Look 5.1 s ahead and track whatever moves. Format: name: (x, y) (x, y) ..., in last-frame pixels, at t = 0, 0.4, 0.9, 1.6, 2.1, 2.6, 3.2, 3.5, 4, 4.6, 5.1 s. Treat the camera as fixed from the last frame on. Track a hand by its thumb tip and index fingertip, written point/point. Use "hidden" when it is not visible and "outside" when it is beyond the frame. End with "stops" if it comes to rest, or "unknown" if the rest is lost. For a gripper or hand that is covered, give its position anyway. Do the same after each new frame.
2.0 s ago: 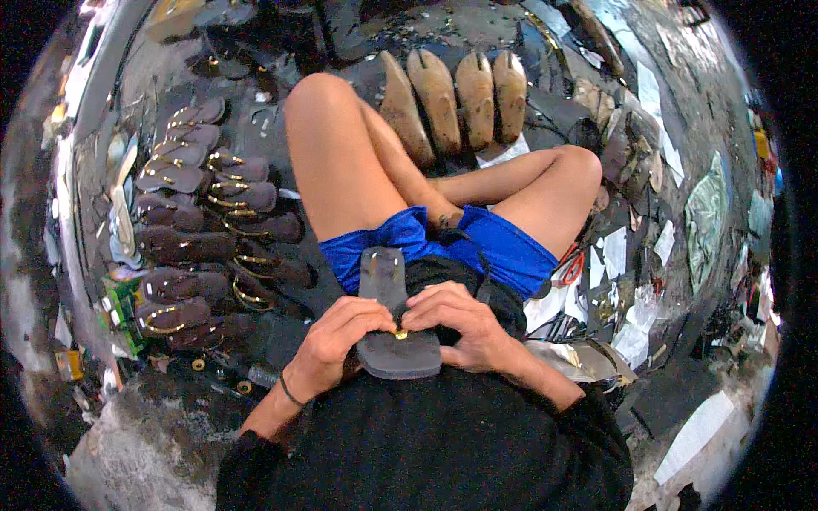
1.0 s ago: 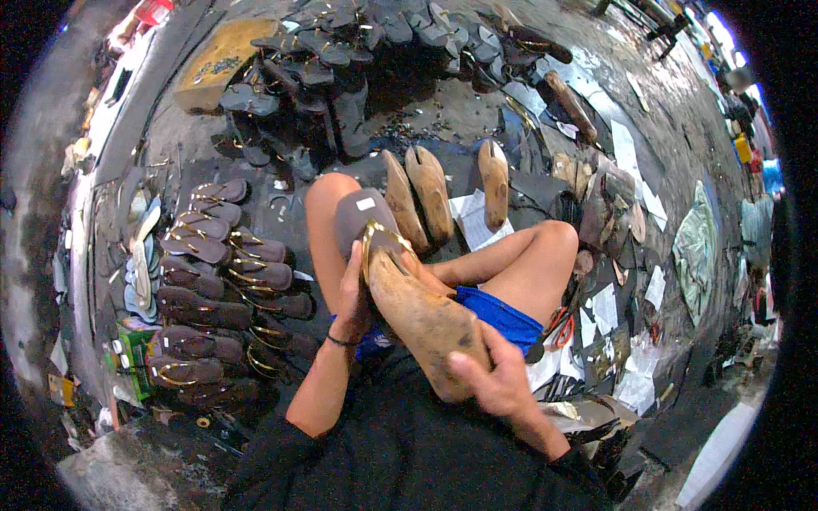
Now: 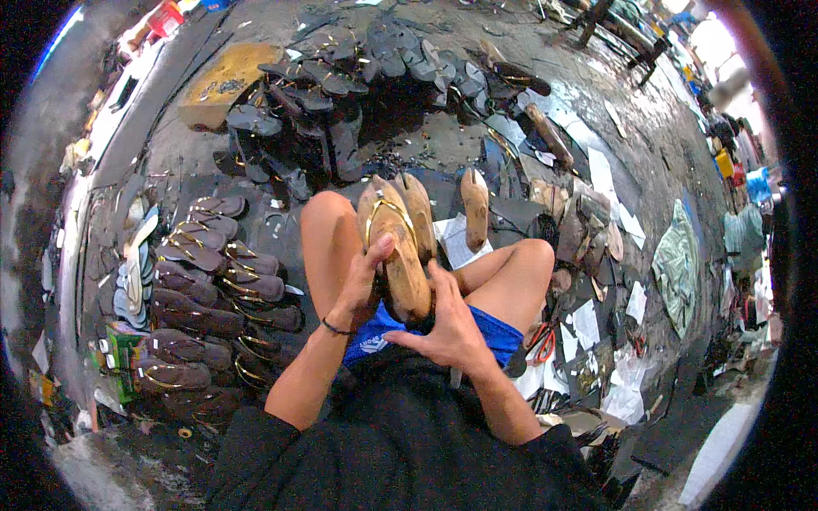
brown flip-flop with gold straps: (390, 255) (391, 276) (407, 294) (448, 317) (464, 323) (423, 283) (385, 273) (338, 225) (385, 286) (170, 330) (171, 327)
wooden shoe last: (395, 253) (385, 295) (383, 328) (472, 343) (484, 351) (434, 311) (422, 287) (427, 264) (445, 199) stops
left hand: (392, 237)/(403, 234) (345, 309)/(394, 284) (325, 441)/(381, 328) (419, 337)/(409, 352) (409, 377)/(400, 400) (391, 335)/(390, 300) (364, 294)/(376, 263) (307, 204)/(344, 191) (358, 263)/(389, 255) (181, 313)/(152, 320) (328, 212)/(310, 199)
right hand: (396, 327)/(434, 261) (426, 333)/(404, 313) (417, 368)/(405, 389) (527, 344)/(459, 295) (515, 387)/(459, 346) (399, 334)/(422, 288) (427, 315)/(433, 277) (448, 289)/(450, 265) (402, 234)/(398, 222) (402, 216)/(405, 198) (306, 138)/(305, 128)

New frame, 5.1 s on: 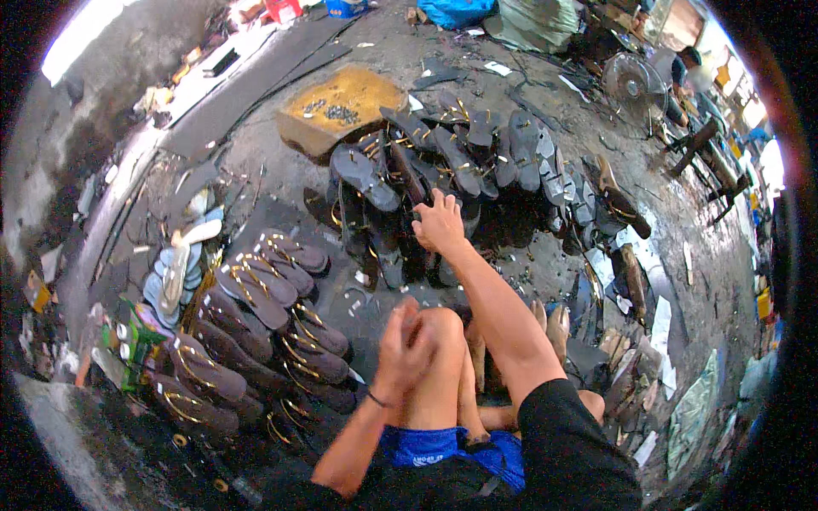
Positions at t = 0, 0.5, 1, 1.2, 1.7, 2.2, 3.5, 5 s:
brown flip-flop with dark straps: (412, 179) (437, 279) (464, 490) (455, 493) (449, 484) (443, 451) (460, 406) (463, 394)
wooden shoe last: (557, 332) (557, 332) (557, 332) (557, 332) (557, 332) (557, 332) (487, 463) (485, 443)
left hand: (425, 329)/(408, 305) (420, 317)/(408, 289) (448, 505)/(469, 484) outside/(460, 494) outside/(443, 493) (454, 468)/(464, 435) (433, 395)/(479, 396) (426, 422)/(468, 386)
right hand: (417, 225)/(419, 212) (486, 351)/(493, 328) (482, 507)/(481, 485) outside/(470, 493) outside/(459, 496) (471, 362)/(487, 343) (472, 499)/(504, 467) (465, 491)/(526, 438)

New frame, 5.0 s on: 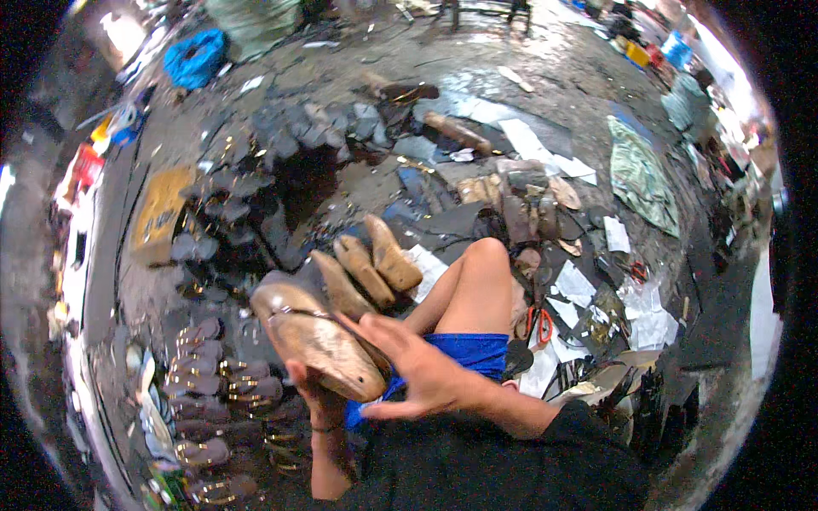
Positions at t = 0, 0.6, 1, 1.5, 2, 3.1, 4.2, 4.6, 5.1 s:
brown flip-flop with dark straps: (307, 326) (346, 362) (332, 373) (299, 336) (417, 360) (396, 335) (334, 311) (343, 317) (246, 350)
wooden shoe last: (326, 347) (331, 409) (333, 427) (325, 348) (451, 384) (425, 351) (436, 232) (426, 218) (426, 218)
left hand: (279, 361)/(323, 319) (328, 421)/(323, 391) (324, 396)/(308, 361) (367, 393)/(283, 342) (402, 381)/(399, 396) (387, 389)/(367, 354) (284, 286)/(337, 260) (347, 335)/(316, 308) (259, 346)/(232, 365)
right hand: (370, 401)/(361, 320) (376, 391)/(358, 403) (375, 419)/(368, 434) (389, 432)/(369, 351) (480, 367)/(425, 339) (393, 385)/(397, 334) (428, 247)/(437, 226) (331, 282)/(323, 261) (374, 292)/(374, 278)

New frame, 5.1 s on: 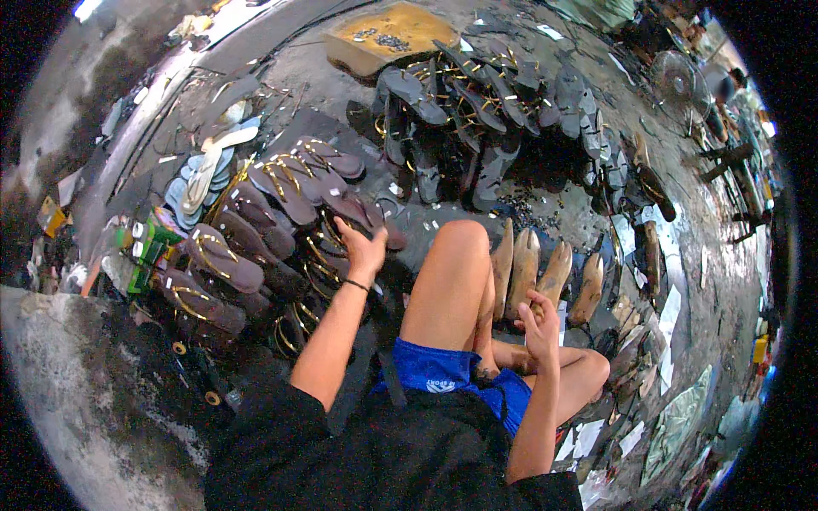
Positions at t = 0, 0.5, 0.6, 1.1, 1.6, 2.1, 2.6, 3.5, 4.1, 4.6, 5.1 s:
brown flip-flop with dark straps: (363, 217) (371, 220) (373, 220) (382, 223) stops
brown flip-flop with gold straps: hidden (393, 125) (413, 130) (490, 163) (497, 173) (542, 189) (621, 291) (508, 404) (473, 402) (484, 366) (473, 312)
brown flip-flop with gold straps: (413, 96) (413, 96) (413, 96) (413, 96) (413, 96) (452, 159) (505, 205) stops
gray-soled flip-flop with gold straps: hidden hidden (402, 193) (402, 193) (396, 239) (490, 185) (573, 225) (581, 232) stops
wooden shoe last: (523, 271) (523, 271) (523, 271) (523, 271) (523, 271) (523, 271) (523, 271) (523, 271) (523, 271) (525, 270) (548, 348)
left hand: (380, 228)/(336, 215) (411, 151)/(394, 144) (425, 144)/(411, 139) (498, 226)/(498, 215) (393, 235)/(396, 226) (480, 200)/(493, 184) (572, 238)/(585, 238) (495, 398)/(533, 365) (448, 416)/(471, 409) (491, 383)/(501, 361) (479, 306)/(490, 298)
right hand: (521, 306)/(528, 294) (529, 341)/(537, 332) (527, 344)/(535, 336) (516, 192)/(522, 186) (532, 201)/(533, 197) (584, 230)/(580, 223) (634, 336)/(627, 320) (521, 419)/(560, 384) (484, 447)/(490, 416) (511, 294)/(533, 282) (559, 382)/(548, 355)

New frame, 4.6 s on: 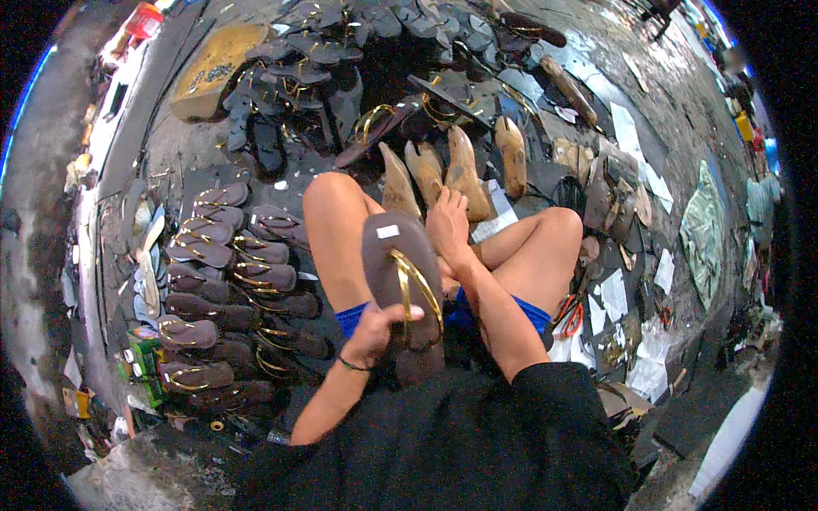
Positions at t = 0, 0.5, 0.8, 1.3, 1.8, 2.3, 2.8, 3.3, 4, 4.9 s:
brown flip-flop with gold straps: (404, 294) (381, 249) (392, 246) (382, 247) (407, 245) (337, 240) (384, 290) (381, 308) (371, 290) (361, 292)
wooden shoe last: (427, 176) (462, 238) (425, 300) (386, 266) (398, 273) (357, 272) (352, 342) (336, 346) (334, 327) (336, 365)
left hand: (418, 307)/(424, 278) (374, 241)/(391, 225) (352, 247)/(408, 230) (345, 242)/(396, 223) (341, 278)/(398, 238) (301, 286)/(357, 243) (291, 313)/(374, 280) (267, 321)/(374, 286) (238, 343)/(338, 285) (295, 339)/(341, 266)
right hand: (432, 206)/(445, 181) (498, 265)/(483, 242) (442, 352)/(464, 302) (396, 312)/(421, 270) (404, 301)/(419, 236) (410, 352)/(423, 270) (417, 346)/(411, 362) (414, 368)/(412, 358) (477, 282)/(478, 277) (410, 372)/(384, 383)

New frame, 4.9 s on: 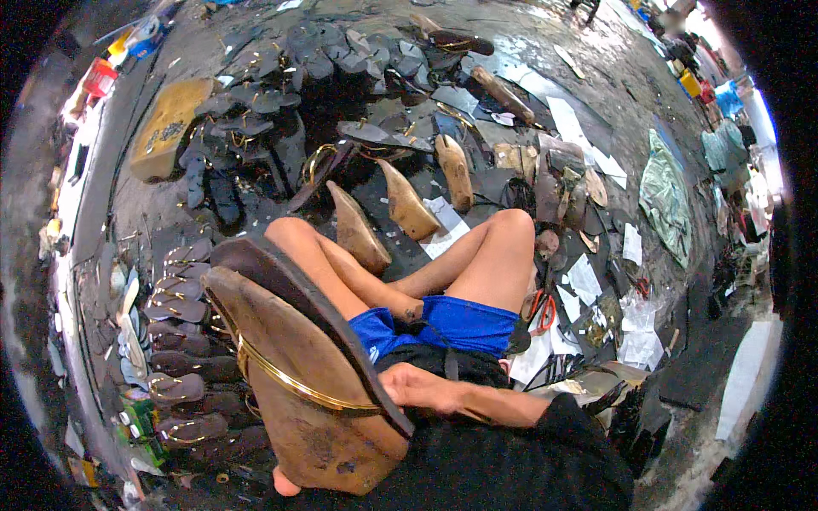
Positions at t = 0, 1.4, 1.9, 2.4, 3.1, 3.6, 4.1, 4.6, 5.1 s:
brown flip-flop with gold straps: (326, 326) (442, 334) (457, 274) (414, 290) (229, 271) (240, 291) stops
brown flip-flop with gold straps: (321, 175) (321, 175) (321, 175) (321, 175) (321, 175) (308, 180) (309, 191) (385, 337) (373, 374)
wooden shoe last: (313, 396) (471, 358) (458, 321) (421, 317) (375, 246) (365, 212) (365, 221) stops
left hand: (269, 376)/(304, 305) (406, 389)/(407, 410) (392, 359)/(394, 315) (381, 343)/(373, 317) (194, 283)/(211, 264) (282, 209)/(286, 223) (293, 266)/(293, 256) (367, 358)/(362, 320) (364, 398)/(374, 368)
right hand: (379, 389)/(359, 405) (517, 368)/(448, 337) (452, 346)/(439, 291) (388, 349)/(406, 297) (396, 272)/(399, 233) (384, 249)/(393, 216) (391, 197)/(386, 186) (406, 349)/(389, 312) (419, 381)/(387, 366)

